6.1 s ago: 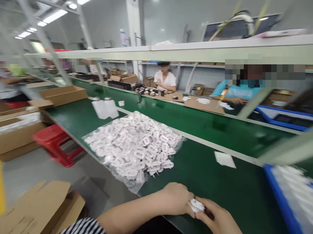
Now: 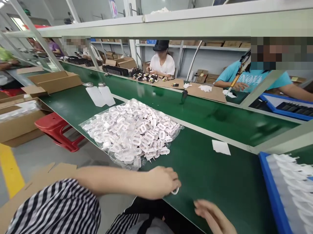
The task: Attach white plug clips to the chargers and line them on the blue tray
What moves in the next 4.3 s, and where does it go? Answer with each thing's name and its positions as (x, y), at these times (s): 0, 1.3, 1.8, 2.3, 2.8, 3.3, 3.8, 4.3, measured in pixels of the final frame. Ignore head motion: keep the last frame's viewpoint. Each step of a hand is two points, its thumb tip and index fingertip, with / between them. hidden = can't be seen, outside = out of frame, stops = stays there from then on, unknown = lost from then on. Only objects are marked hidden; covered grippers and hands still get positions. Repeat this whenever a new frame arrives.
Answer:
white charger body: (175, 190) (170, 179) stops
white plug clip: hidden (205, 190) (199, 183) (188, 186) (185, 178) (170, 175) (170, 178) (170, 178)
left hand: (171, 187)/(179, 183) (166, 184)/(169, 173) stops

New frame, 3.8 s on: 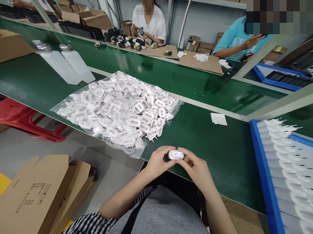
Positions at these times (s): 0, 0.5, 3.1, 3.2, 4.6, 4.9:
white charger body: (176, 156) (176, 155) (211, 194) outside (287, 142) hidden
white plug clip: (177, 153) (177, 154) (213, 193) outside (291, 139) hidden
left hand: (176, 159)/(176, 149) (176, 159)/(175, 149) (183, 172)/(185, 162) (185, 174)/(183, 164) unknown
right hand: (178, 158)/(176, 149) (181, 155)/(176, 152) (213, 202)/(210, 191) outside (286, 148)/(275, 145) (306, 162)/(292, 155)

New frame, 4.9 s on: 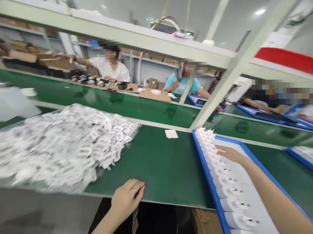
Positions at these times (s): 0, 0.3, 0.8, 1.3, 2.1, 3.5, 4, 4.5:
white plug clip: hidden hidden hidden hidden (102, 133) (153, 136) stops
left hand: (142, 185)/(145, 184) (119, 192)/(124, 188) (100, 129)/(86, 132) (111, 135)/(99, 130) (103, 130)/(103, 134) (143, 178)/(140, 171) unknown

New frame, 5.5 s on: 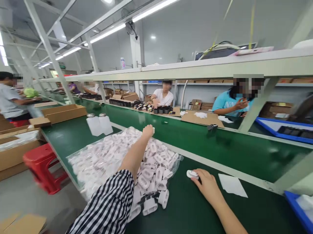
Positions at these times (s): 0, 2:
white plug clip: (192, 174) outside
right hand: (192, 175)/(191, 172) outside

